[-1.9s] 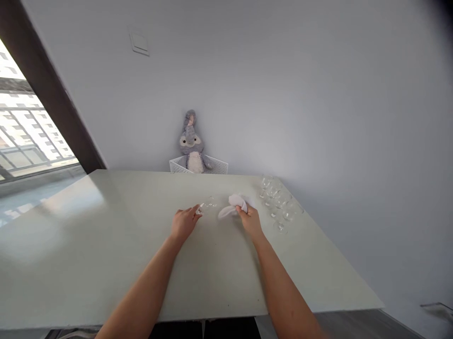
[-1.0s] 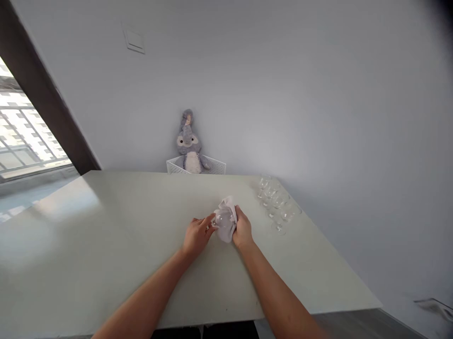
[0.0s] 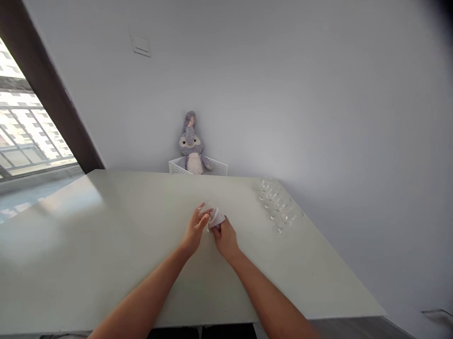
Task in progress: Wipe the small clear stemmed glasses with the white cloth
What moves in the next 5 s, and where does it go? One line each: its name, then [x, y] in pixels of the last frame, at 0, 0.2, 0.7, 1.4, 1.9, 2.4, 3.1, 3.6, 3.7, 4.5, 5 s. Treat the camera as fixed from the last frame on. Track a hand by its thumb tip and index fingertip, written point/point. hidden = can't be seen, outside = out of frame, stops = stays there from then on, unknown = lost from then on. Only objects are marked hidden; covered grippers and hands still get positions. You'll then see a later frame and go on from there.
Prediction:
white cloth: [217, 218] [212, 219] [218, 225] [212, 247] [227, 241] [224, 241] [224, 259] [232, 240] [227, 244] [221, 259] [218, 271]
small clear stemmed glass: [210, 216] [203, 215] [198, 214] [206, 238] [300, 237] [297, 235] [303, 242] stops
left hand: [209, 218]/[208, 205] [202, 212]/[200, 205] [199, 212]/[200, 203] [213, 250]/[202, 215] [226, 251]/[230, 228] [222, 237]/[226, 223] [234, 255]/[241, 229] [233, 227]/[227, 223] [223, 223]/[218, 217] [189, 256]/[199, 252] [198, 284]/[208, 271]
right hand: [215, 226]/[213, 218] [214, 228]/[209, 218] [221, 219]/[216, 218] [216, 233]/[216, 229] [292, 241]/[289, 251] [293, 241]/[292, 249] [242, 262]/[240, 259] [254, 268]/[252, 263] [258, 271]/[258, 270] [327, 261]/[314, 256] [300, 250]/[300, 240]

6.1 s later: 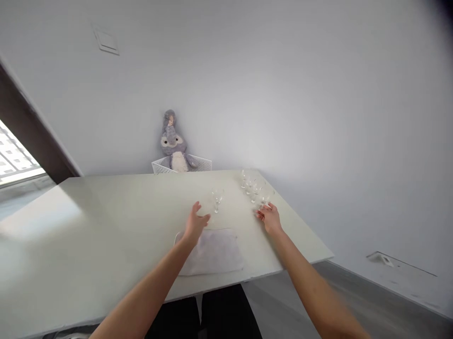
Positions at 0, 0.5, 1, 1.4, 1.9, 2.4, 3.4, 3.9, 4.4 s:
small clear stemmed glass: [217, 201] [194, 203] [158, 206] [129, 208] [127, 206] [123, 207] hidden hidden [124, 207]
small clear stemmed glass: [263, 200] [244, 201] [183, 194] [145, 195] [139, 198] [139, 198] hidden hidden hidden
small clear stemmed glass: hidden hidden hidden hidden [249, 191] [252, 193] [146, 207] stops
small clear stemmed glass: hidden hidden hidden hidden hidden hidden hidden [247, 185] [187, 192]
left hand: [208, 214]/[199, 203] [201, 207]/[199, 204] unknown
right hand: [261, 210]/[268, 204] [240, 208]/[245, 204] [178, 205]/[180, 200] [145, 208]/[146, 196] [214, 215]/[213, 209] [249, 199]/[253, 196] [187, 216]/[183, 211] [244, 190]/[248, 188] [183, 200]/[183, 198]

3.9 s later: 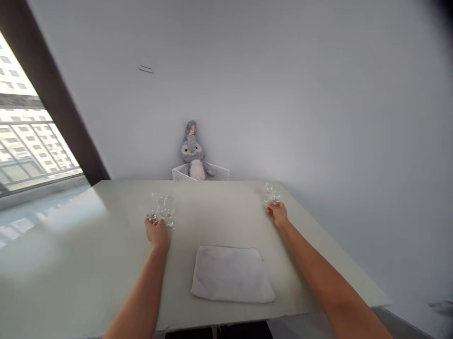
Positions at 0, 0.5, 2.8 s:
small clear stemmed glass: [272, 199] [209, 202] hidden
right hand: [269, 204]/[273, 201] [204, 210]/[204, 208] [154, 237]/[152, 232]

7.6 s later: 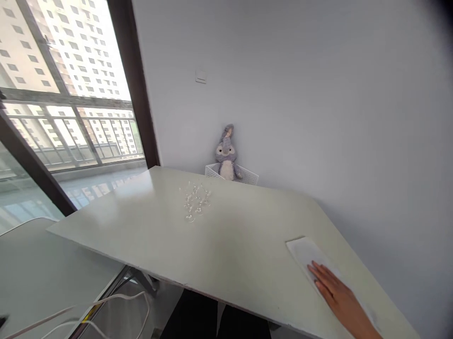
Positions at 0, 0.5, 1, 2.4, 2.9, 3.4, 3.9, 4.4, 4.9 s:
white cloth: [315, 264] [265, 208] [235, 231] [249, 214] [236, 233] [232, 232] [234, 233] [235, 232] [238, 231]
small clear stemmed glass: [190, 210] [190, 210] [190, 210] [237, 206] [234, 215] [236, 222] stops
right hand: [314, 283]/[306, 265] [256, 209]/[257, 205] [230, 241]/[227, 235] [255, 211]/[250, 209] [242, 221]/[237, 218] [238, 228]/[236, 229] [237, 228]/[236, 228] [239, 228]/[237, 228] [244, 224]/[240, 223]

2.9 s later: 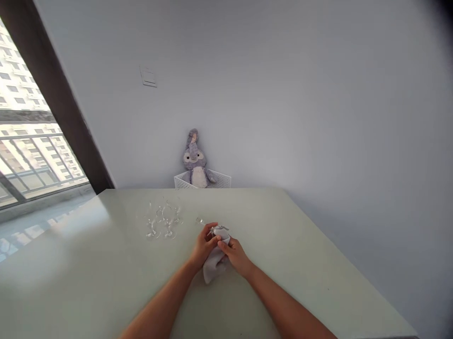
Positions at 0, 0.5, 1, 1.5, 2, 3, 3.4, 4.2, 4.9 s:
white cloth: [216, 256] [211, 257] [213, 257] [214, 255] [217, 253] [245, 217] [226, 234] [224, 241] [217, 255]
small clear stemmed glass: [213, 230] [216, 238] [217, 237] [217, 235] [216, 233] [212, 219] [222, 237] [229, 226] [181, 220]
left hand: [219, 235]/[216, 224] [214, 230]/[220, 230] [213, 230]/[221, 232] [213, 229]/[221, 229] [215, 232]/[221, 227] [207, 231]/[205, 234] [217, 245]/[217, 251] unknown
right hand: [220, 241]/[214, 236] [216, 250]/[216, 251] [216, 250]/[215, 249] [218, 250]/[216, 248] [222, 243]/[219, 242] [238, 230]/[238, 223] [220, 244]/[219, 234] [224, 235]/[222, 231] [220, 248]/[219, 236]

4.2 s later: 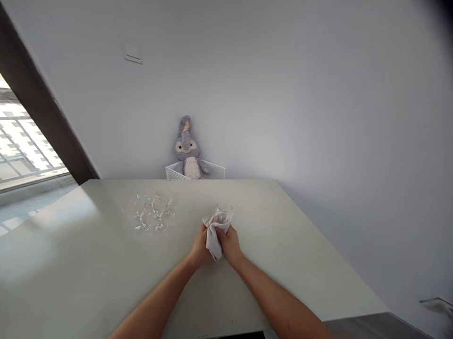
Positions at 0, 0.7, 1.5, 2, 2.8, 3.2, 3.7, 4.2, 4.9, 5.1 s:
white cloth: [216, 234] [208, 248] [210, 257] [206, 253] [206, 256] [222, 233] [215, 236] [218, 249] [214, 251] [212, 243]
small clear stemmed glass: [221, 218] [169, 215] [261, 191] [269, 189] stops
small clear stemmed glass: hidden hidden hidden [158, 216] [158, 215] [182, 211] [201, 217] [212, 223] [210, 226] [210, 227]
right hand: [216, 227]/[214, 223] [211, 240]/[211, 229] [257, 196]/[256, 198] [265, 197]/[268, 196] [200, 238]/[205, 241] [228, 222]/[230, 221] [221, 231]/[217, 220] [224, 228]/[218, 228] [219, 236]/[214, 239] [213, 242]/[212, 241]

